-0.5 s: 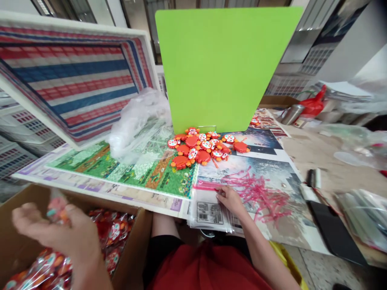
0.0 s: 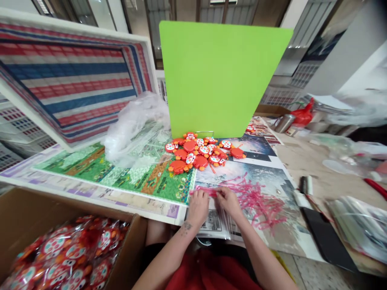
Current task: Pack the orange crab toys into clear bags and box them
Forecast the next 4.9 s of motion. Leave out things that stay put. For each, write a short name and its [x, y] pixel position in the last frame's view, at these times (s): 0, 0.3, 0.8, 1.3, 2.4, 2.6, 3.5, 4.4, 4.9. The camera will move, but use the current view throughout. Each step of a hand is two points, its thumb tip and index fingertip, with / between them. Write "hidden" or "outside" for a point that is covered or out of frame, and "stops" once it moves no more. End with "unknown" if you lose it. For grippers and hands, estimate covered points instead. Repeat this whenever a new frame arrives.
orange crab toy: [178, 167] [178, 167] [176, 167] [214, 175] [213, 200] [211, 202] [209, 213] stops
left hand: [209, 198]/[209, 198] [207, 199]/[208, 193] [208, 200]/[211, 194] [209, 199]/[203, 182] [210, 198]/[210, 199] [210, 198]/[211, 198] [201, 193]/[201, 194] [205, 195]/[210, 192] [202, 195]/[206, 194]
right hand: [217, 193]/[213, 191] [184, 171]/[181, 165] [174, 174]/[178, 162] [217, 181]/[217, 172] [216, 186]/[214, 188] [218, 193]/[214, 189] [223, 190]/[220, 181] [208, 191]/[199, 183] [232, 172]/[234, 172]

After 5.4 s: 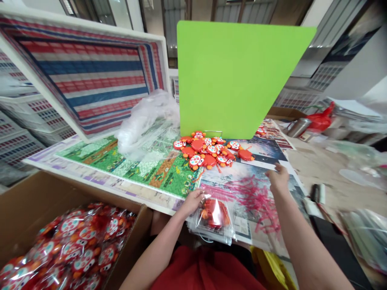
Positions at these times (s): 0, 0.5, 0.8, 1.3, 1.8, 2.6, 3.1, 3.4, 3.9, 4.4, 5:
orange crab toy: [215, 213] [215, 211] [217, 211] [217, 211] [216, 209] [216, 209] [216, 214] [210, 208] [178, 184] hidden hidden
clear plastic bag: [215, 214] [214, 211] [216, 211] [216, 212] [215, 210] [216, 210] [215, 215] [210, 209] [177, 184] hidden hidden
orange crab toy: [195, 161] [195, 161] [195, 161] [195, 161] [195, 161] [222, 172] [218, 180] [228, 176] [214, 217] [217, 214] [226, 189]
clear plastic bag: hidden hidden hidden hidden hidden hidden hidden [203, 206] [203, 206] [203, 206] [219, 217]
left hand: [208, 195]/[208, 194] [205, 193]/[206, 191] [206, 195]/[206, 194] [208, 194]/[201, 197] [208, 195]/[201, 194] [206, 195]/[203, 194] [207, 198]/[203, 197] [199, 194]/[195, 195] [164, 181]/[158, 179] [162, 196]/[169, 190] [214, 197]/[210, 194]

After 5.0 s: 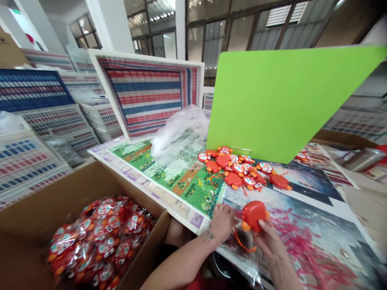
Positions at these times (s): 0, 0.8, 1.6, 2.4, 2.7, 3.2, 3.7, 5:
orange crab toy: [255, 215] [236, 209] [242, 207] [241, 222] [242, 227] [238, 237] [239, 230] [239, 233]
clear plastic bag: [242, 246] [241, 245] [242, 242] [240, 237] [241, 242] [239, 235] [239, 228] [238, 233]
left hand: [238, 221]/[233, 216] [241, 225]/[237, 222] [239, 219]/[237, 218] [240, 223]/[239, 221] [242, 223]/[240, 222] [237, 212]/[234, 203] [233, 206]/[231, 211] [230, 209]/[231, 209]
right hand: [258, 221]/[257, 213] [238, 209]/[239, 200] [246, 205]/[246, 200] [252, 223]/[247, 214] [253, 220]/[252, 209] [256, 216]/[256, 207] [255, 214]/[249, 204] [294, 214]/[291, 213]

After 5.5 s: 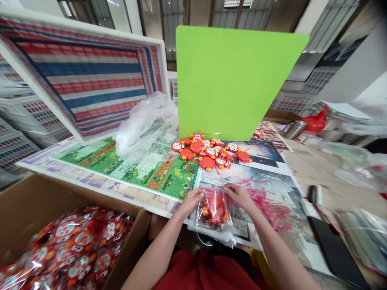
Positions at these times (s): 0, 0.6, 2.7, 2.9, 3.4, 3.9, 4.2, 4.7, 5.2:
orange crab toy: [207, 163] [207, 163] [207, 163] [207, 163] [205, 160] [207, 163] [221, 170] [218, 184] [214, 203]
left hand: [206, 193]/[204, 195] [204, 193]/[203, 194] [195, 189]/[198, 184] [211, 197]/[215, 197] [214, 202]/[214, 201] [216, 203]/[215, 201] [217, 202]/[214, 190] [214, 202]/[218, 196] [214, 199]/[214, 197]
right hand: [226, 188]/[224, 188] [242, 190]/[240, 190] [222, 201]/[219, 193] [227, 195]/[223, 190] [203, 164]/[203, 159] [204, 165]/[209, 161] [222, 174]/[223, 169] [221, 187]/[219, 182] [208, 187]/[205, 190]

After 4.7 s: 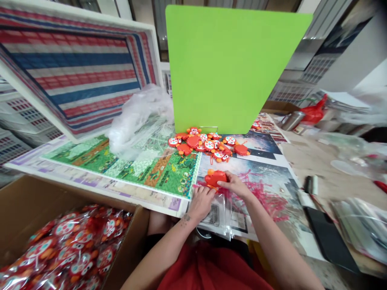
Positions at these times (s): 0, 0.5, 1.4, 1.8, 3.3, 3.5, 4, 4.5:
orange crab toy: [216, 179] [212, 198] [211, 212] [210, 206] [212, 205] stops
clear plastic bag: [215, 213] [214, 212] [214, 209] [213, 206] [215, 205] [216, 206] [213, 204] [216, 207]
left hand: [212, 196]/[216, 191] [212, 193]/[212, 192] [211, 191]/[212, 193] [203, 185]/[200, 182] [202, 188]/[202, 186] [203, 190]/[203, 189] [200, 189]/[200, 189] [198, 190]/[198, 191]
right hand: [218, 181]/[217, 176] [205, 182]/[203, 185] [220, 188]/[216, 178] [222, 186]/[218, 177] [269, 181]/[264, 179] [270, 183]/[270, 174] [213, 189]/[210, 186] [223, 191]/[220, 191]

